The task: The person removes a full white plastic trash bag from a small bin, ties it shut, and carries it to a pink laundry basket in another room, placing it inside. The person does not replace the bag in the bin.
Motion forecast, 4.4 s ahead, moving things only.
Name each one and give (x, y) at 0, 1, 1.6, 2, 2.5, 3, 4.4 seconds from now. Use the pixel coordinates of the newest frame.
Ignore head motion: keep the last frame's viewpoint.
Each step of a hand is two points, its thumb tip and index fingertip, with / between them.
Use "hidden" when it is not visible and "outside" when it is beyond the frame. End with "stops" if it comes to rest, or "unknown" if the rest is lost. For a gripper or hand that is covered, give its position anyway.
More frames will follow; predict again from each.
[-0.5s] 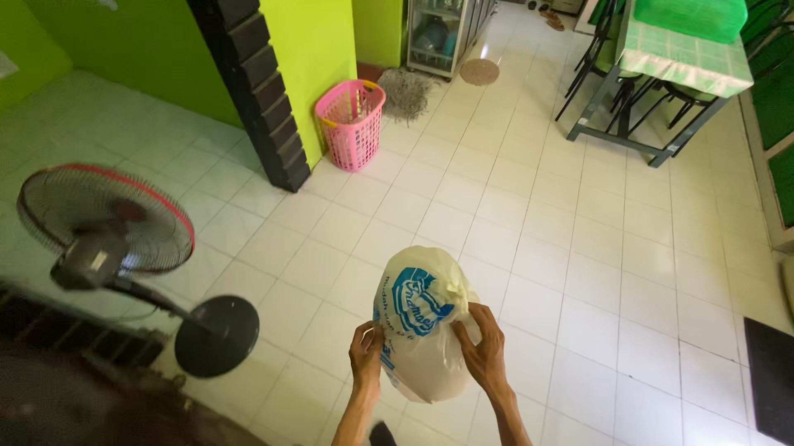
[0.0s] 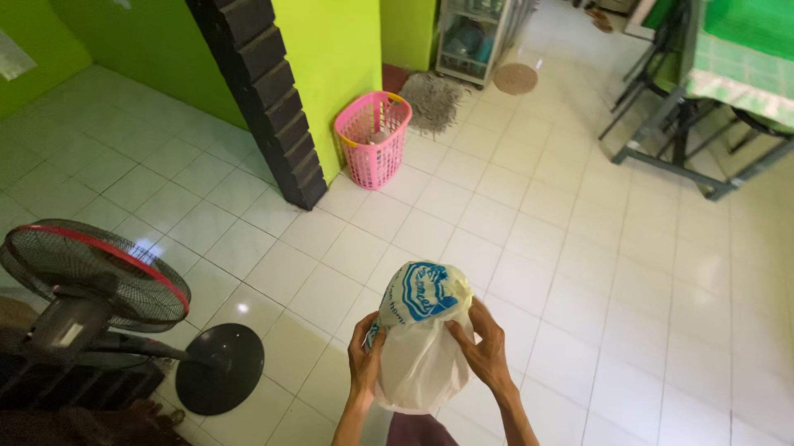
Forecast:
tied white plastic bag with blue logo: (421, 337) (360, 122) (348, 97) (339, 85) (357, 73) (374, 108) (379, 98)
left hand: (383, 330)/(378, 315) (363, 211)/(358, 206) (347, 189)/(345, 184) (353, 178)/(348, 175) (370, 140)/(367, 137) (380, 168)/(382, 150) (369, 178)/(368, 159)
right hand: (450, 323)/(457, 301) (384, 207)/(390, 194) (368, 192)/(370, 172) (366, 173)/(366, 153) (383, 141)/(389, 126) (387, 171)/(386, 168) (395, 191)/(404, 173)

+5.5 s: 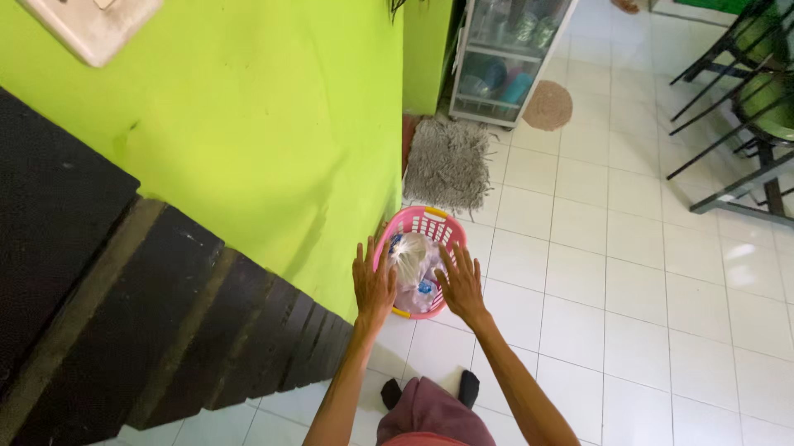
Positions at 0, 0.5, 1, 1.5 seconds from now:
left hand: (393, 268)/(384, 242) (429, 279)/(424, 252) (529, 316)/(534, 283) (610, 366)/(622, 334)
right hand: (436, 273)/(441, 246) (443, 280)/(463, 251) (539, 322)/(568, 299) (608, 373)/(640, 358)

